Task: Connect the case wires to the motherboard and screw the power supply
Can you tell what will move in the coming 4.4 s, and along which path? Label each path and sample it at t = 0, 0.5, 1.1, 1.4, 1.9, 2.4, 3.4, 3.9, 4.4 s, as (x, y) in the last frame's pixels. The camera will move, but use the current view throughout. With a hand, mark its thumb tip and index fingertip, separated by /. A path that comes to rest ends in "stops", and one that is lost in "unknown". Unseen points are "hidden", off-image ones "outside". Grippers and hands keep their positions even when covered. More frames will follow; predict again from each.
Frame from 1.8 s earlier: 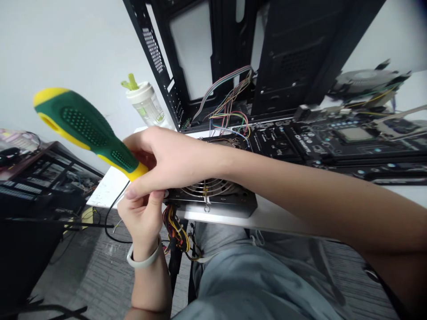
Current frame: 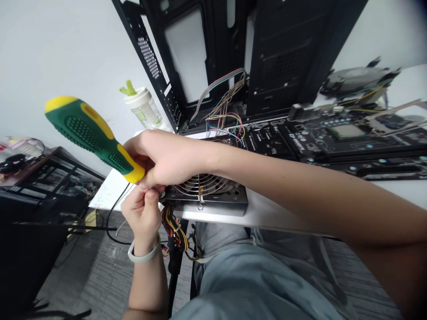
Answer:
green and yellow screwdriver: (108, 149) (108, 53) hidden (224, 99) (251, 137) (234, 92) (236, 66) (228, 89) (230, 105)
round wire fan grille: (202, 185) (202, 185) (202, 185) (195, 169) (198, 168) (190, 158) (194, 144) (200, 160) (199, 163)
left hand: (153, 189)/(162, 190) (159, 151)/(160, 146) (178, 127)/(184, 124) (185, 146)/(193, 136) (190, 138)/(199, 141) (180, 124)/(178, 135) (170, 117)/(169, 132) unknown
right hand: (145, 186)/(135, 174) (118, 139)/(123, 126) (188, 39)/(205, 20) (212, 116)/(223, 117) (231, 161)/(253, 160) (220, 130)/(243, 121) (219, 104)/(243, 100) (220, 124)/(237, 121) (218, 135)/(233, 132)

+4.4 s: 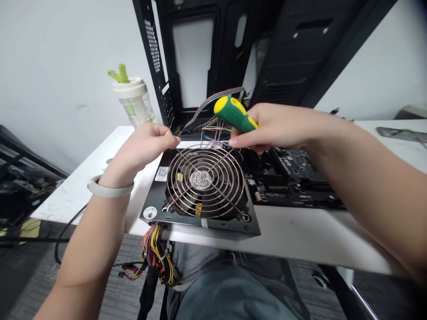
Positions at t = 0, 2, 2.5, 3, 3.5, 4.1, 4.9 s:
green and yellow screwdriver: (242, 120) hidden hidden hidden (412, 135) (414, 143) (414, 143)
round wire fan grille: (205, 180) (195, 173) (143, 157) (140, 140) (120, 155) (136, 146) (136, 146)
black power supply unit: (200, 194) (181, 186) (143, 172) (126, 159) (126, 158) (134, 159) (134, 159)
left hand: (178, 142)/(167, 150) (252, 219)/(256, 199) (184, 183)/(182, 178) (165, 174)/(159, 170) (188, 154)/(189, 157) (218, 147)/(213, 155) unknown

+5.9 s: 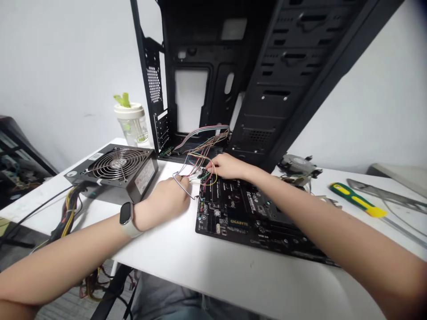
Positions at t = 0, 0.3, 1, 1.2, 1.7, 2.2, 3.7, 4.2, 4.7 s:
left hand: (185, 190)/(185, 187) (188, 185)/(184, 182) (194, 183)/(191, 186) (195, 185)/(195, 188) (200, 187)/(194, 193) (199, 195)/(198, 192) (199, 197)/(197, 194) (200, 197)/(198, 195) (204, 182)/(196, 180)
right hand: (209, 169)/(207, 174) (199, 173)/(200, 175) (204, 165)/(206, 168) (205, 162)/(205, 164) (206, 165)/(206, 166) (205, 163)/(204, 165) (204, 168)/(204, 169) stops

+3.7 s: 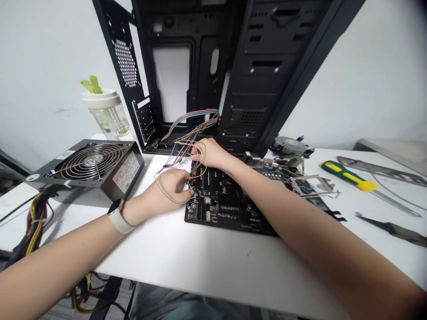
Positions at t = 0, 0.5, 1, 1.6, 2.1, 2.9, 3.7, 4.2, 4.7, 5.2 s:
left hand: (189, 189)/(188, 187) (190, 190)/(188, 188) (194, 174)/(186, 173) (195, 177)/(191, 167) (190, 179)/(194, 173) (186, 182)/(194, 180) (185, 181)/(191, 183) (183, 178)/(187, 183) (183, 176)/(187, 180) (181, 174)/(186, 176)

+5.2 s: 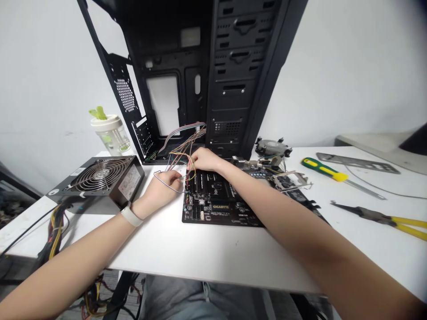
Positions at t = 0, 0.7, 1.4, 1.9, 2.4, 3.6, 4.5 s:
left hand: (177, 181)/(182, 182) (179, 183)/(184, 184) (176, 179)/(179, 186) (182, 180)/(184, 187) (177, 178)/(182, 183) (181, 174)/(182, 175) (167, 161)/(167, 171)
right hand: (188, 170)/(188, 169) (190, 169)/(188, 171) (192, 168)/(188, 171) (188, 163)/(195, 169) (195, 160)/(196, 162) (185, 159)/(200, 164) (190, 166)/(188, 163)

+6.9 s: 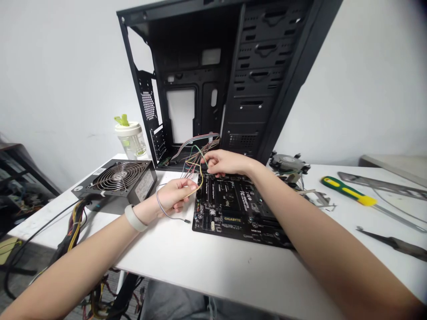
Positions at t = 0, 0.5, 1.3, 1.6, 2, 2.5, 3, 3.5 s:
bundle of colored case wires: (193, 163) (193, 162) (187, 163) (191, 159) (193, 158) (195, 157) (198, 154) (195, 160)
left hand: (203, 185)/(192, 190) (192, 169)/(191, 175) (196, 177)/(193, 180) (188, 172)/(188, 175) (177, 165)/(182, 161) (168, 156)/(174, 158) (180, 159)/(181, 158) (189, 170)/(193, 167)
right hand: (208, 173)/(201, 166) (212, 191)/(204, 193) (189, 168)/(195, 175) (211, 137)/(210, 143) (211, 133)/(222, 146) (221, 142)/(235, 153) (241, 147)/(243, 152) (207, 168)/(200, 170)

